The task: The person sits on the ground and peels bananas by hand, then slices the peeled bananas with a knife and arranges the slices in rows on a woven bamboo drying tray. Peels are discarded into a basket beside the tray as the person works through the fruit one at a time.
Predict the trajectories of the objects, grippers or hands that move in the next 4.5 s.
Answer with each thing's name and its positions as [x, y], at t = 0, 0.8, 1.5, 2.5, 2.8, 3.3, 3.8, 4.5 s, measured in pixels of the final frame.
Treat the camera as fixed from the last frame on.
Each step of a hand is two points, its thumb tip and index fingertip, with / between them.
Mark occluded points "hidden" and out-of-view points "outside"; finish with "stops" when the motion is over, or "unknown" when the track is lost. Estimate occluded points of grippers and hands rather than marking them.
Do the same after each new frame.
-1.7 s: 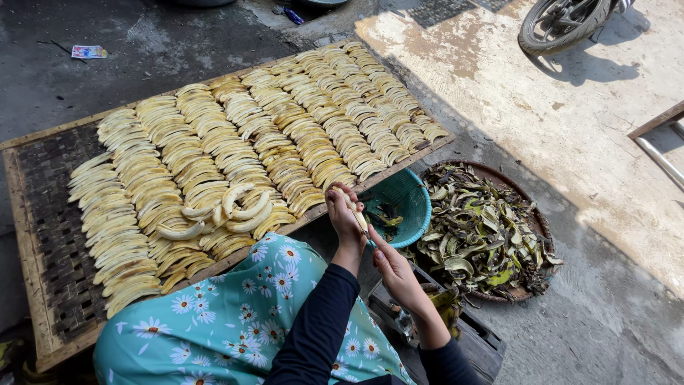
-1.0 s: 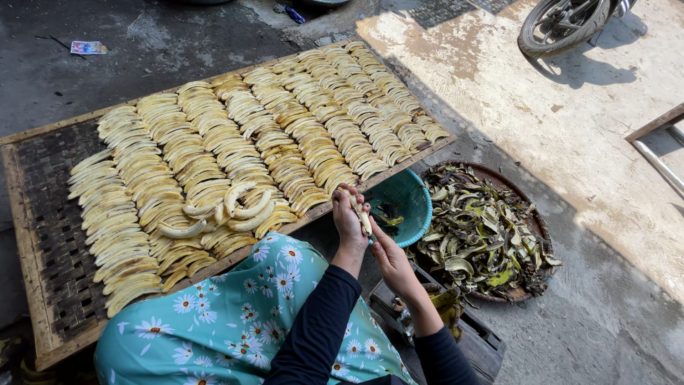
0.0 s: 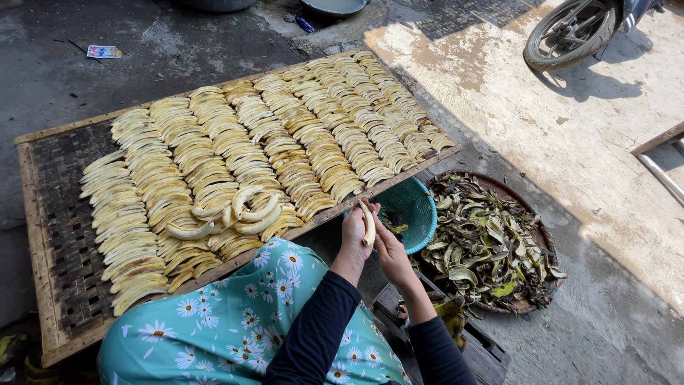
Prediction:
kitchen knife: hidden [427, 220] [495, 300] [478, 282] [420, 200] [171, 135] [135, 156] [155, 160]
peeled banana: [369, 222] [245, 201] hidden hidden hidden hidden hidden hidden
dark-skinned banana: hidden hidden hidden [425, 236] [386, 206] [154, 153] [138, 154] [161, 153]
left hand: [363, 204]/[366, 200] [231, 198]/[205, 212] [377, 242]/[369, 235] [428, 259]/[420, 244] [384, 231]/[378, 208] [153, 171]/[128, 144] [137, 167]/[126, 153] [155, 166]/[151, 150]
right hand: [374, 236]/[373, 213] [429, 239]/[442, 211] [489, 304]/[504, 299] [474, 283]/[484, 267] [396, 215]/[408, 190] [158, 149]/[158, 141] [146, 170]/[145, 132] [164, 171]/[159, 139]

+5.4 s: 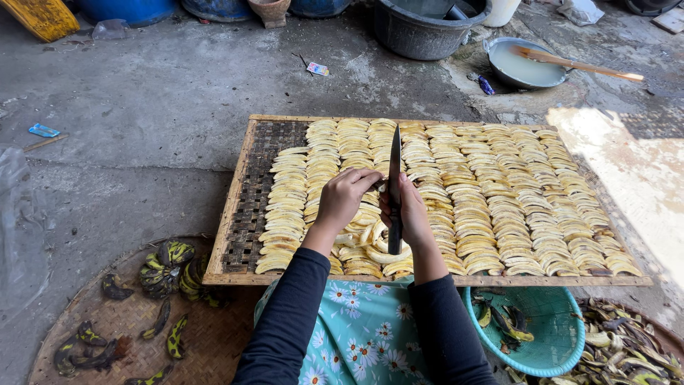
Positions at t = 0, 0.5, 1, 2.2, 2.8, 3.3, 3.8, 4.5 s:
kitchen knife: [394, 190] [403, 198] [541, 263] [364, 197] [404, 194] [509, 217] [449, 205] [336, 184]
dark-skinned banana: [376, 185] [334, 156] [313, 157] [350, 173] [360, 169] [329, 153] [343, 165] [319, 174]
left hand: [366, 183]/[379, 173] [326, 159]/[327, 141] [322, 159]/[303, 147] [346, 174]/[346, 154] [360, 176]/[357, 158] [330, 160]/[313, 146] [345, 164]/[340, 160] [336, 166]/[342, 168]
right hand: [405, 177]/[390, 190] [416, 173]/[399, 193] [592, 233]/[572, 240] [370, 212]/[361, 177] [414, 176]/[400, 180] [535, 199]/[513, 196] unknown

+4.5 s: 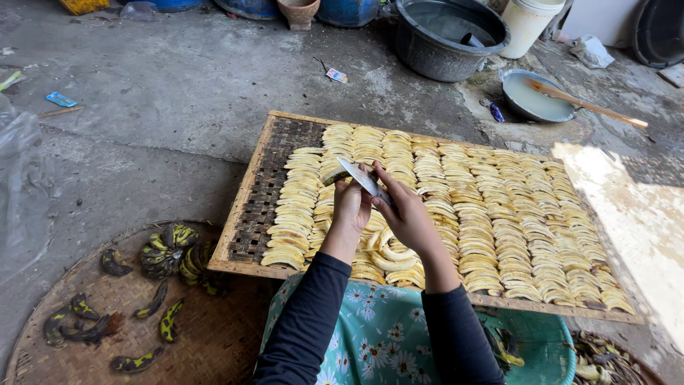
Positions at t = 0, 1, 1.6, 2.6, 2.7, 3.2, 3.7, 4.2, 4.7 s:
kitchen knife: [367, 183] [386, 189] [436, 220] [412, 211] [412, 210] [413, 210] [409, 226] [406, 225] [418, 202]
dark-skinned banana: [344, 173] [358, 172] [375, 175] [375, 173] [375, 173] [375, 172] [373, 178] [378, 183] [392, 182]
left hand: [362, 167]/[367, 171] [377, 176]/[375, 173] [389, 186]/[384, 179] [390, 183]/[378, 176] [390, 183]/[378, 176] [383, 176]/[384, 172] [380, 173]/[386, 173] [374, 171]/[387, 176] [412, 191]/[398, 183]
right hand: [374, 202]/[379, 165] [394, 202]/[392, 178] [435, 195]/[427, 182] [409, 201]/[402, 184] [410, 202]/[403, 184] [411, 203]/[402, 185] [402, 208]/[397, 186] [395, 211]/[395, 188] [406, 201]/[405, 197]

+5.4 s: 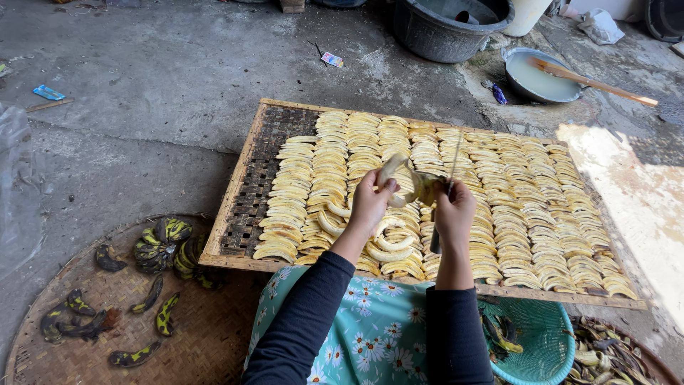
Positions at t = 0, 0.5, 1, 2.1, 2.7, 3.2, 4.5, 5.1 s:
kitchen knife: [448, 192] [578, 278] hidden [430, 187] [504, 263] hidden [358, 212] [347, 209]
dark-skinned banana: [389, 174] [384, 173] [391, 181] [394, 181] [372, 170] [399, 167] [332, 172] [332, 178]
wide piece of banana peel: [426, 186] [573, 280] hidden hidden hidden hidden hidden hidden
left hand: [394, 179]/[391, 170] [373, 159]/[382, 154] [389, 169]/[393, 162] [397, 167]/[399, 160] [371, 161]/[371, 148] [388, 178]/[401, 168] [304, 153]/[318, 141] [295, 147]/[312, 143]
right hand: [440, 185]/[438, 185] [585, 283]/[591, 291] unknown

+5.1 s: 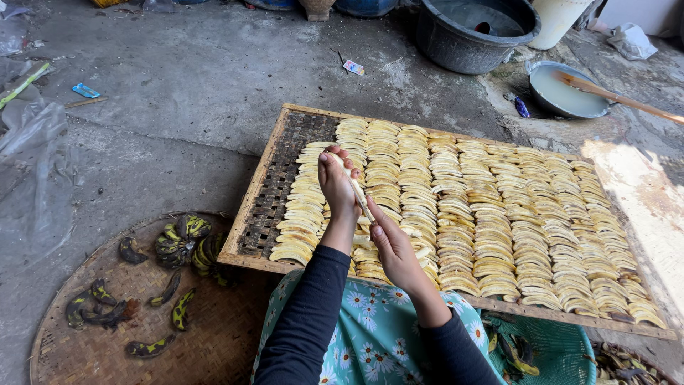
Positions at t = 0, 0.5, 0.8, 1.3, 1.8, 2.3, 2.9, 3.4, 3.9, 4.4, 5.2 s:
kitchen knife: [369, 217] [357, 201] hidden hidden hidden [422, 192] outside outside outside outside outside
dark-skinned banana: [352, 185] [353, 187] [355, 197] [358, 205] [365, 207] [354, 219] [347, 220] stops
left hand: [320, 153]/[337, 150] [324, 160]/[341, 159] [332, 167]/[345, 169] [350, 177]/[355, 180] [355, 172]/[373, 172] [363, 193]/[356, 193] [389, 199]/[372, 185] outside outside outside outside
right hand: [372, 229]/[369, 199] [370, 224]/[367, 195] [369, 224]/[364, 195] [369, 219]/[364, 191] [372, 214]/[370, 186] [417, 205]/[441, 174] outside outside outside outside outside

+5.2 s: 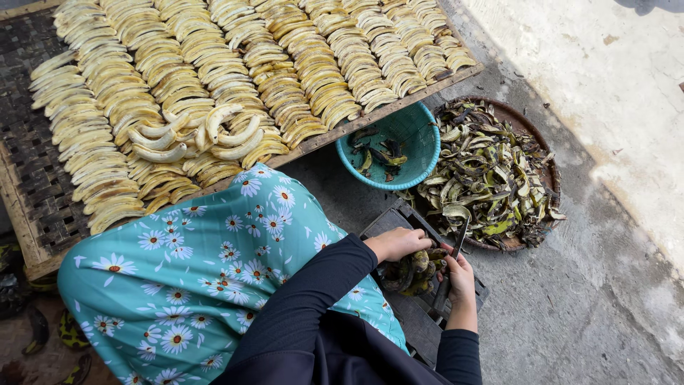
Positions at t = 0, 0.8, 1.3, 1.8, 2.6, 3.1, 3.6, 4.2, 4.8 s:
kitchen knife: [452, 262] [436, 191] outside [24, 31] [188, 78] [279, 94] [354, 108] [49, 75] [171, 83]
green-yellow banana: [427, 256] [342, 117] outside [35, 54] [9, 25] [47, 42] [56, 36] outside [61, 75]
banana bunch on a stalk: [411, 271] [395, 285] hidden hidden hidden hidden hidden hidden hidden
left hand: [412, 249]/[426, 246] [352, 118]/[345, 114] [1, 48]/outside [42, 75]/[10, 34] outside [59, 40]/[42, 26] [74, 42]/[48, 14] [26, 45]/outside [58, 84]/[78, 59]
right hand: [445, 251]/[441, 240] [437, 187]/[450, 156] [32, 87]/outside [47, 59]/[41, 36] [183, 35]/[170, 71] [452, 102]/[442, 122] [340, 66]/[348, 22] [80, 99]/[48, 49] [134, 51]/[112, 26]

